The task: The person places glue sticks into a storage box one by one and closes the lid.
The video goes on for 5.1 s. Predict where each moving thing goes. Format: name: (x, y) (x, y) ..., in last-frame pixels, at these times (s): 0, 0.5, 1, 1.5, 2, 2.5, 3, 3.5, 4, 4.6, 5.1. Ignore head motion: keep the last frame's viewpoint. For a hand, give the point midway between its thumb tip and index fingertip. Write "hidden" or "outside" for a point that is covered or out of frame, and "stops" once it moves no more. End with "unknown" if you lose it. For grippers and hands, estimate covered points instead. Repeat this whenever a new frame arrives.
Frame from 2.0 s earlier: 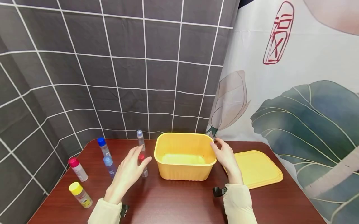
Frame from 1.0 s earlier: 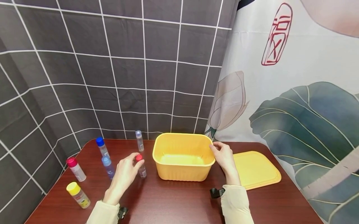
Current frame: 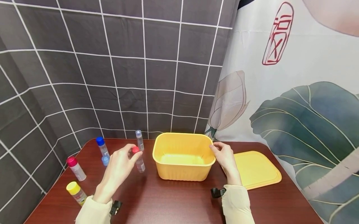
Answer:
slim glue bottle with red cap: (139, 160) (143, 144) (165, 134) (191, 138) (196, 143) (201, 151) stops
left hand: (141, 152) (147, 135) (170, 124) (196, 131) (202, 138) (205, 147) (205, 149) (205, 149) (208, 148) (207, 142) (189, 139)

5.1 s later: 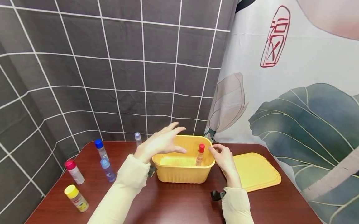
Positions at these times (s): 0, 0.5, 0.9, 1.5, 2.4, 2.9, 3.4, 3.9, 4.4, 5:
light blue glue bottle: (108, 170) (108, 170) (108, 170) (108, 170) (106, 171) (107, 171) (109, 169) (117, 162) (124, 158) (124, 154)
left hand: (188, 141) (157, 142) (132, 144) (117, 150) (109, 162) (107, 164) (109, 161) (117, 157) (124, 152) (126, 149)

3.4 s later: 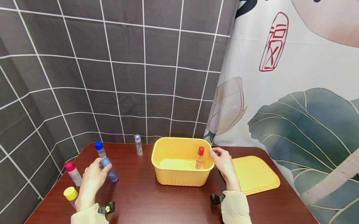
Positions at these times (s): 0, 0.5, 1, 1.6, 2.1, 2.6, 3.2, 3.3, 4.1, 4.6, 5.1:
light blue glue bottle: (110, 170) (118, 164) (125, 159) (127, 156) (134, 145) (156, 136) (175, 141) (177, 143) (187, 151) (190, 155) (192, 158)
left hand: (108, 163) (117, 159) (124, 154) (126, 151) (136, 138) (160, 129) (180, 136) (182, 138) (191, 147) (193, 151) (195, 153)

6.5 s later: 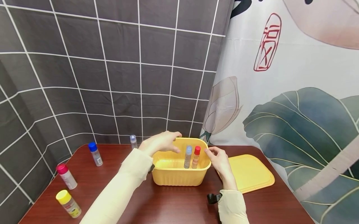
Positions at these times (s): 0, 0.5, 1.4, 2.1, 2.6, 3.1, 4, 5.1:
glue bottle with yellow cap: (68, 203) (68, 203) (68, 203) (68, 203) (73, 204) (75, 203) (101, 181) (144, 150)
left hand: (183, 145) (165, 148) (115, 165) (75, 186) (70, 195) (71, 196) (97, 174) (144, 145)

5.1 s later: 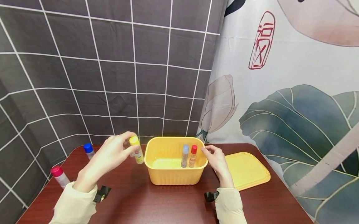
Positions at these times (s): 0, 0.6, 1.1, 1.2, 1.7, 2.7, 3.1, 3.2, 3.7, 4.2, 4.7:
glue bottle with yellow cap: (137, 151) (156, 143) (167, 144) (168, 145) (172, 149) (174, 151) (176, 154) stops
left hand: (140, 145) (160, 138) (171, 139) (173, 140) (176, 145) (178, 146) (180, 148) (180, 148) (180, 149) stops

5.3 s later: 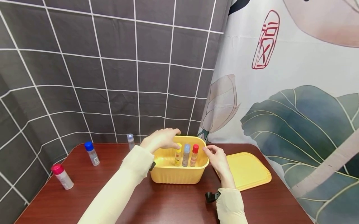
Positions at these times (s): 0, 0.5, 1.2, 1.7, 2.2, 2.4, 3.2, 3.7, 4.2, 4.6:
wide whitish glue bottle with crimson cap: (63, 177) (63, 177) (63, 177) (63, 177) (63, 177) (63, 177) (63, 177) (62, 177) (68, 171) (72, 166)
left hand: (182, 141) (164, 143) (132, 151) (104, 150) (74, 155) (66, 157) (61, 166) (61, 168) (67, 163) (70, 159)

